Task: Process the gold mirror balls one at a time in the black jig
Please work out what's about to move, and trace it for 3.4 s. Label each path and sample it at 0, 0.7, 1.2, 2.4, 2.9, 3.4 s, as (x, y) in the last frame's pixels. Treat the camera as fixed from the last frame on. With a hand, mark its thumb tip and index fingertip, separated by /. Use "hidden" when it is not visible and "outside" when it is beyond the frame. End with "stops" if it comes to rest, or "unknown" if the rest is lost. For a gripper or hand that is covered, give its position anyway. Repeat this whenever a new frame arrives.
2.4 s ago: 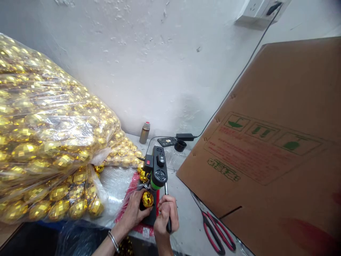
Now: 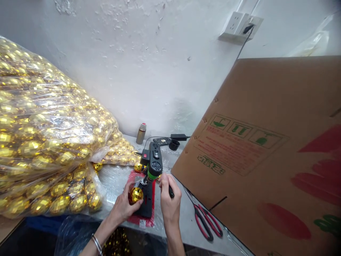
gold mirror ball: (136, 195) (141, 190) (141, 191) (144, 195) stops
black-handled jig lever: (171, 191) (169, 197) (169, 197) (164, 210) (164, 213) (164, 213)
left hand: (139, 199)/(136, 182) (142, 197)/(142, 183) (142, 197)/(142, 183) (147, 203)/(146, 189) stops
right hand: (164, 174)/(160, 187) (163, 178)/(158, 189) (163, 179)/(157, 189) (161, 194)/(154, 201) stops

